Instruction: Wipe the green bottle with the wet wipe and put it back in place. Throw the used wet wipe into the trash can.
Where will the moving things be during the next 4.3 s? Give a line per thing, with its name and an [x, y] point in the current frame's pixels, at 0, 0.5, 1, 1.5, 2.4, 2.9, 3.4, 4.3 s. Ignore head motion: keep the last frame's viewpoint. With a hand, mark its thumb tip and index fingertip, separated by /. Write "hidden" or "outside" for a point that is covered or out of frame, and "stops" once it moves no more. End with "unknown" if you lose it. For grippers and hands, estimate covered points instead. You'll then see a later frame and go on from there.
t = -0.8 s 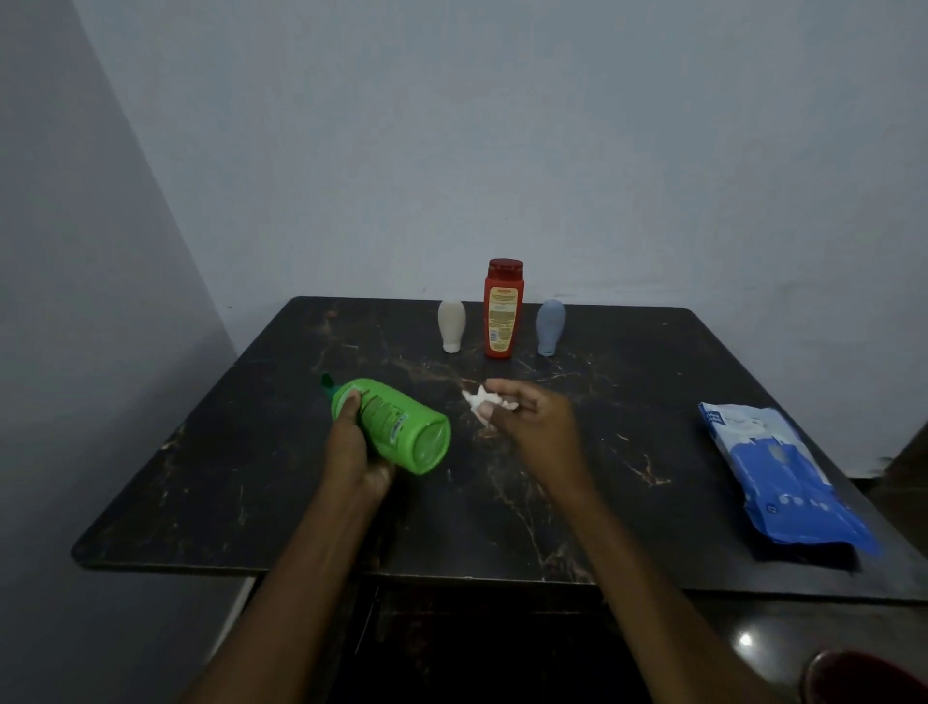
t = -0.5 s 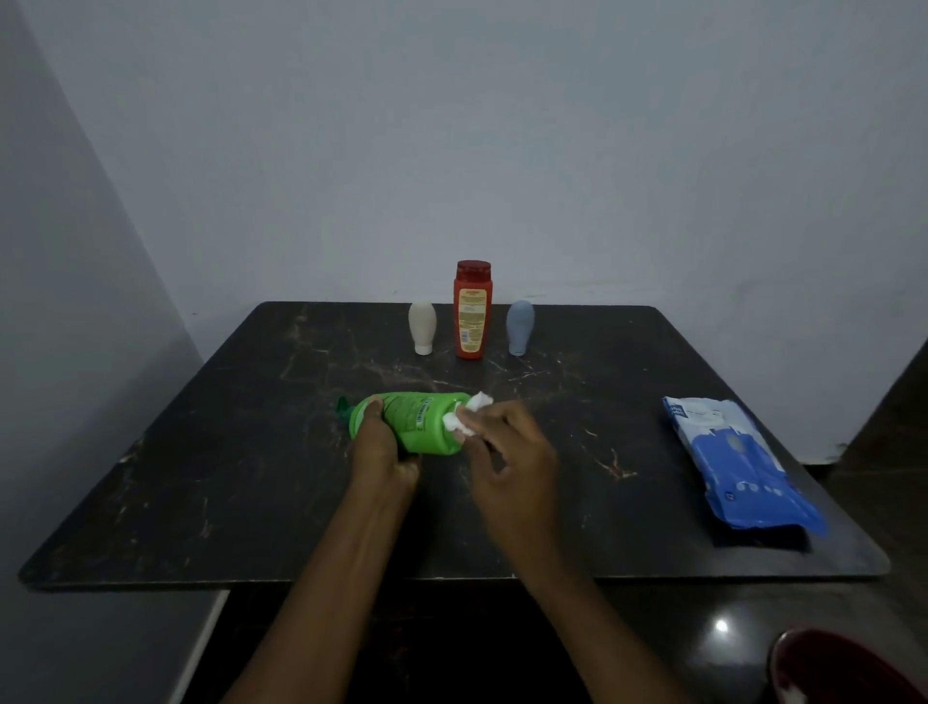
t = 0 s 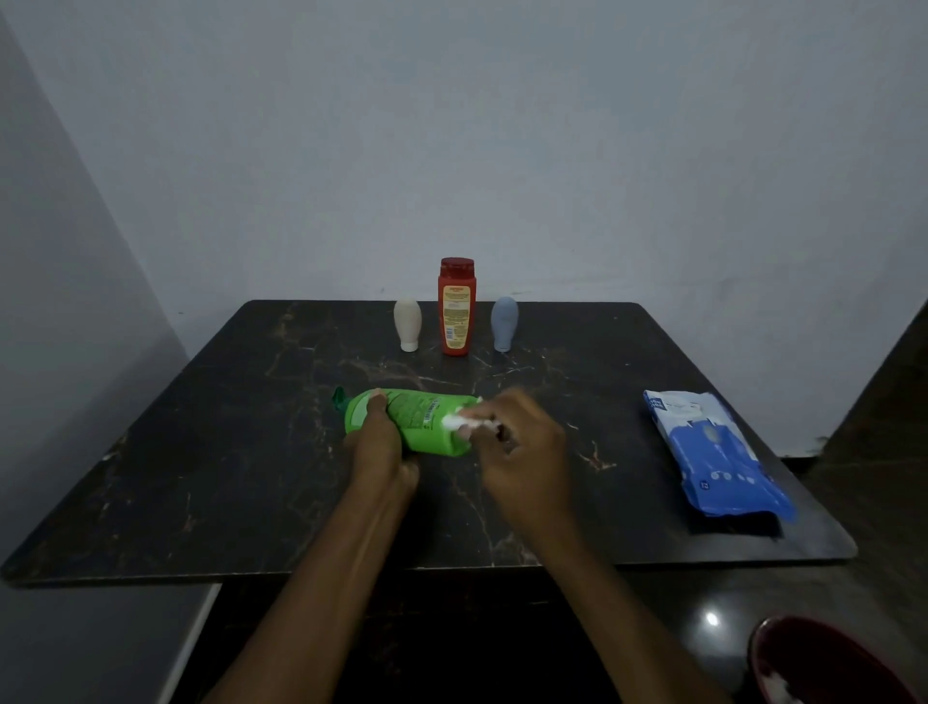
green pump bottle: [410, 420] [426, 424] [445, 396] [534, 331] [550, 299] stops
white wet wipe: [470, 424] [505, 414] [553, 423] [583, 366] [621, 320] [640, 251] [682, 170] outside
left hand: [384, 388]/[383, 406] [405, 394]/[402, 407] [440, 359]/[420, 363] [542, 324]/[511, 246] [567, 279]/[559, 240] [557, 275]/[542, 246] [538, 195]/[536, 159] outside
right hand: [467, 426]/[460, 421] [502, 416]/[499, 403] [552, 424]/[550, 412] [580, 366]/[562, 365] [623, 318]/[617, 316] [642, 246]/[635, 250] [684, 169]/[680, 162] outside

